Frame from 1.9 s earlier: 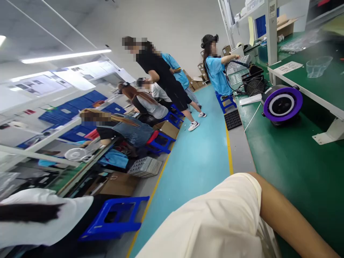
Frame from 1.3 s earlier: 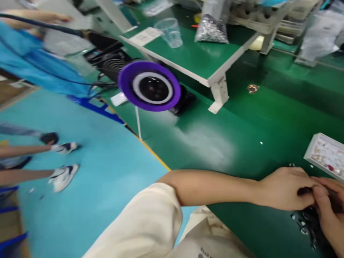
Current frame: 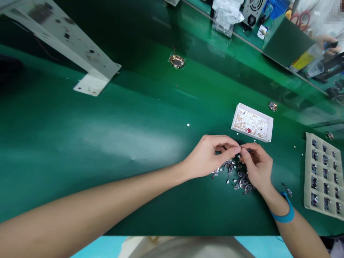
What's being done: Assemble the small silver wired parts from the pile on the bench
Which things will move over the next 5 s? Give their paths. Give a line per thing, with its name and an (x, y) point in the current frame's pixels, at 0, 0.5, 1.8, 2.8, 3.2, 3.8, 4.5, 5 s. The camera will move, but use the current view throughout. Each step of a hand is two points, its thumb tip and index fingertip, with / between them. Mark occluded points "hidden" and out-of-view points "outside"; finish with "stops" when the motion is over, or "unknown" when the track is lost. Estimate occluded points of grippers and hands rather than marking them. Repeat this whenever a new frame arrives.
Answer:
round copper and silver module: (177, 62) (177, 62) (177, 62) (177, 62) (199, 80) (221, 145) (229, 150) (232, 151)
small silver wired part: (240, 148) (239, 149) (240, 156) (239, 153) (234, 152) (242, 148) (240, 147) (243, 146)
left hand: (240, 151)/(241, 152) (240, 155)/(237, 155) (240, 161)/(239, 158) (231, 157)/(235, 155) (203, 79)/(200, 71) (237, 147)/(231, 142) (238, 150)/(239, 146) (237, 154)/(239, 146)
right hand: (242, 150)/(240, 148) (241, 151)/(239, 150) (241, 153)/(240, 150) (239, 152)/(239, 147) (236, 152)/(232, 152) (242, 152)/(240, 152) (240, 152)/(243, 151) (247, 150)/(250, 147)

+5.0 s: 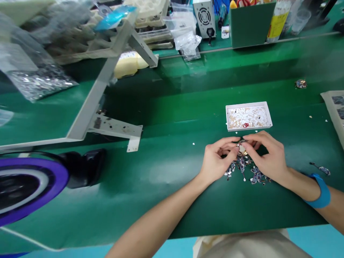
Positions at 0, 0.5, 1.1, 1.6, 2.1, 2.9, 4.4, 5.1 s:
round copper and silver module: (241, 148) (237, 148) (240, 149) (237, 148) (239, 147) (239, 148) (223, 142) (225, 144)
left hand: (240, 151)/(241, 142) (240, 148)/(238, 141) (239, 148)/(237, 143) (237, 146)/(236, 142) (239, 150)/(236, 145) (239, 150)/(235, 145) (228, 136)/(230, 131) (232, 140)/(231, 137)
right hand: (245, 144)/(245, 141) (243, 144)/(238, 144) (242, 147)/(241, 140) (241, 147)/(246, 154) (239, 146)/(249, 152) (243, 145)/(242, 146) (242, 157)/(246, 156) (249, 152)/(250, 155)

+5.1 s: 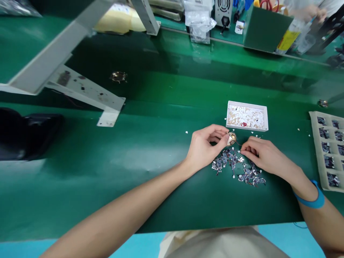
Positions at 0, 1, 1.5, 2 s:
round copper and silver module: (231, 138) (232, 141) (239, 147) (239, 148)
left hand: (230, 137)/(229, 134) (232, 139)/(233, 132) (237, 144)/(240, 140) (237, 146)/(241, 142)
right hand: (242, 151)/(243, 154) (246, 145)/(245, 145) (242, 143)/(242, 142) (242, 144)/(242, 144)

